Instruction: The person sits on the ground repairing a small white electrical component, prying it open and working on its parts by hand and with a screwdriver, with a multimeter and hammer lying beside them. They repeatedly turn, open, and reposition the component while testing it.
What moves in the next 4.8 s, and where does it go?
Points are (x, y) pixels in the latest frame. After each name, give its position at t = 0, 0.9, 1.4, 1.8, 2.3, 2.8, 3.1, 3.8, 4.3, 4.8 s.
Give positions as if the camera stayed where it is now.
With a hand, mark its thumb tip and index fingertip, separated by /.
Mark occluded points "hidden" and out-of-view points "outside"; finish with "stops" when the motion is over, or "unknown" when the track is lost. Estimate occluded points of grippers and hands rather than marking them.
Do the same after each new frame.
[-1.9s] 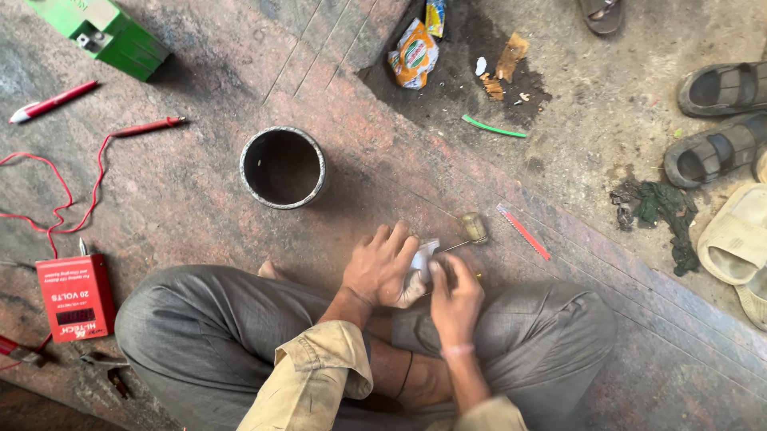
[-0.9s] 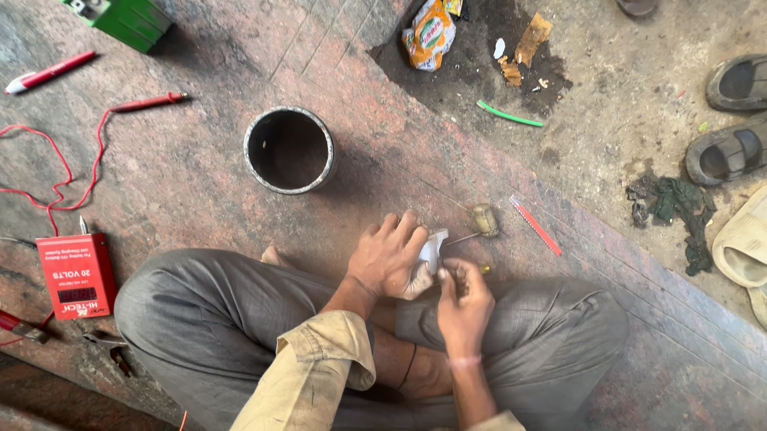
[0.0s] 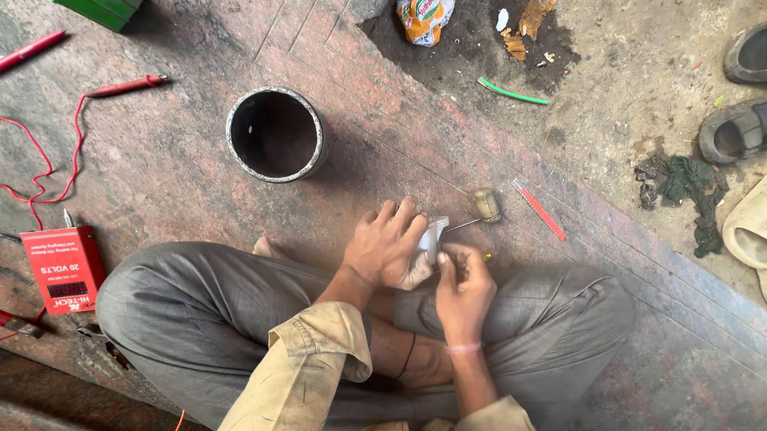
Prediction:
right hand: (442, 251)/(445, 245) (442, 235)/(446, 227) (439, 235)/(442, 227) (439, 239)/(443, 230) (441, 254)/(442, 243) (439, 254)/(442, 247) (443, 251)/(448, 248) (443, 244)/(447, 231) (443, 242)/(456, 232) (450, 255)/(459, 229)

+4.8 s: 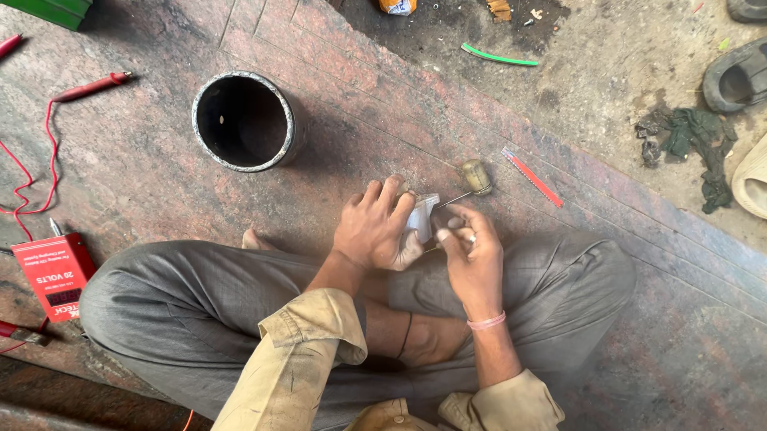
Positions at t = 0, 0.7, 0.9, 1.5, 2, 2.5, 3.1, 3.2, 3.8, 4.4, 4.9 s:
left hand: (419, 235)/(409, 197) (418, 236)/(409, 198) (421, 237)/(409, 197) (419, 236)/(409, 199) (421, 236)/(409, 199) (418, 237)/(410, 198) (428, 240)/(409, 189) (430, 239)/(409, 179) (388, 215)/(400, 165) (395, 219)/(402, 166) (386, 213)/(400, 162)
right hand: (443, 232)/(450, 205) (440, 224)/(441, 214) (440, 235)/(439, 226) (439, 228)/(440, 221) (437, 230)/(439, 223) (501, 215)/(500, 206) (434, 213)/(438, 200) (424, 208)/(427, 195) (414, 201)/(422, 200) (407, 221)/(422, 226) (414, 201)/(426, 208)

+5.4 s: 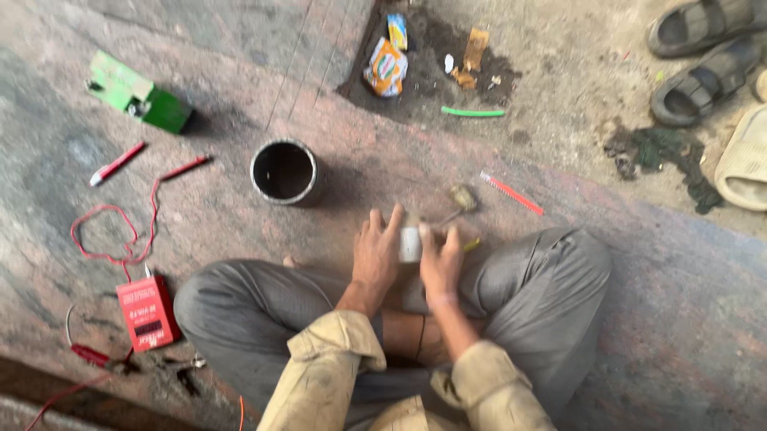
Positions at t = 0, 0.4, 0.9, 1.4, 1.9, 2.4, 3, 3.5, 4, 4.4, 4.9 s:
small white metallic component: (411, 243) (412, 244) (413, 240) (410, 230) (419, 232) (425, 234) stops
left hand: (392, 238)/(401, 198) (391, 242)/(399, 201) (395, 242)/(401, 198) (397, 237)/(397, 189) (419, 246)/(413, 195) (419, 244)/(417, 199) (415, 243)/(417, 198) (402, 243)/(412, 197) (422, 246)/(414, 201) (413, 243)/(414, 201) (407, 245)/(415, 202)
right hand: (418, 222)/(427, 228) (425, 221)/(434, 231) (414, 236)/(426, 241) (409, 242)/(419, 240) (422, 240)/(425, 232) (431, 252)/(428, 240) (431, 255)/(428, 243) (441, 265)/(439, 253) (428, 241)/(432, 234) (431, 248)/(433, 239) (444, 251)/(447, 246)

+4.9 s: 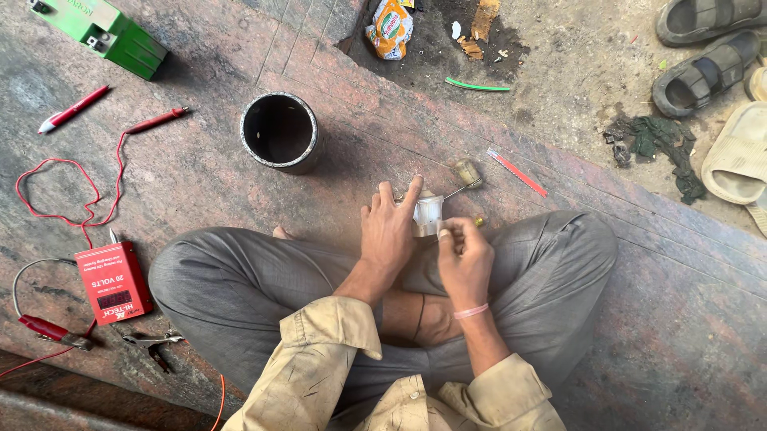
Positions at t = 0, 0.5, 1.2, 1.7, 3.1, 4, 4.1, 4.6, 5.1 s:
left hand: (404, 222)/(417, 176) (411, 222)/(404, 172) (408, 219)/(406, 171) (406, 226)/(409, 170) (427, 229)/(429, 201) (419, 227)/(427, 197) (417, 227)/(427, 195) (414, 223)/(421, 194) (410, 227)/(421, 193)
right hand: (445, 229)/(447, 225) (431, 218)/(433, 214) (437, 218)/(441, 213) (453, 224)/(454, 222) (452, 237)/(453, 232) (449, 242)/(452, 237) (449, 241)/(451, 236) stops

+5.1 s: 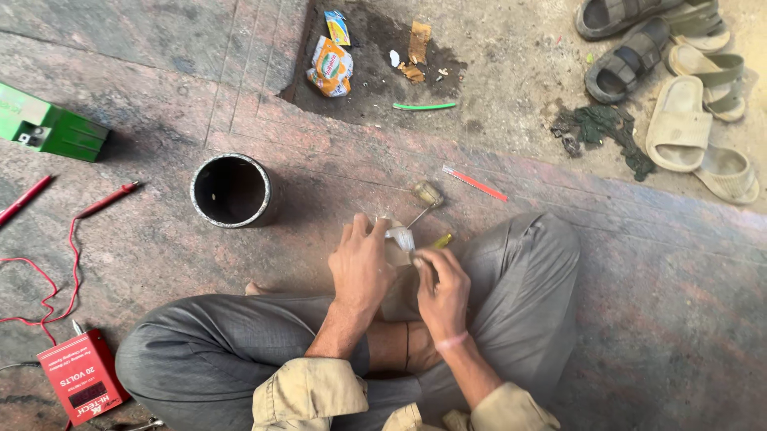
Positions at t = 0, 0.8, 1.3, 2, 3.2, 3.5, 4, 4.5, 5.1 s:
small white metallic component: (399, 239) (398, 239) (401, 238) (401, 240) (382, 262) (380, 255) (393, 255) (389, 254) (395, 273)
left hand: (381, 257)/(385, 223) (382, 251)/(387, 222) (389, 251)/(389, 224) (389, 252)/(383, 221) (411, 267)/(385, 238) (400, 247)/(384, 231) (390, 248)/(387, 237) (380, 247)/(382, 235) (384, 248)/(382, 252)
right hand: (422, 263)/(419, 254) (419, 259)/(417, 250) (420, 258)/(419, 250) (429, 258)/(429, 252) (419, 268)/(414, 256) (412, 271)/(405, 258) (417, 284)/(410, 262) (414, 281)/(403, 268) (406, 300)/(400, 295)

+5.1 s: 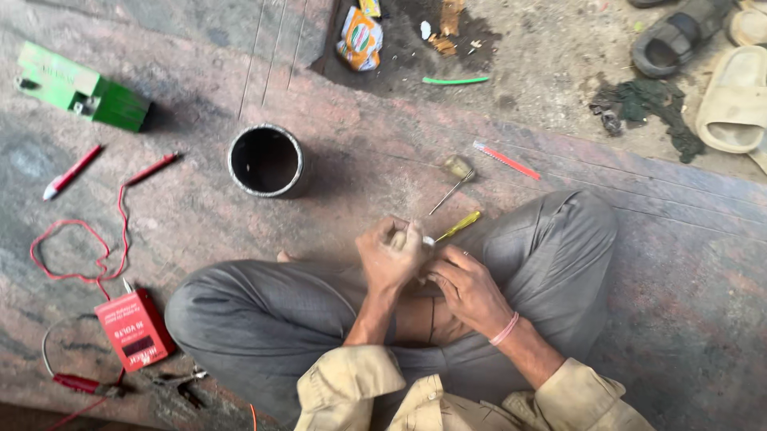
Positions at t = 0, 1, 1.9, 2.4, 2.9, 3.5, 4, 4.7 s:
left hand: (412, 223)/(410, 228) (395, 227)/(415, 232) (397, 228)/(418, 231) (401, 227)/(418, 232) (401, 225)/(418, 230) (401, 225)/(418, 231) (392, 226)/(409, 225) (393, 226)/(412, 229)
right hand: (433, 275)/(427, 270) (439, 282)/(429, 274) (440, 284)/(428, 276) (443, 288)/(432, 276) (448, 282)/(434, 269) (447, 280)/(438, 274) (441, 284)/(436, 279) (440, 276)/(431, 267)

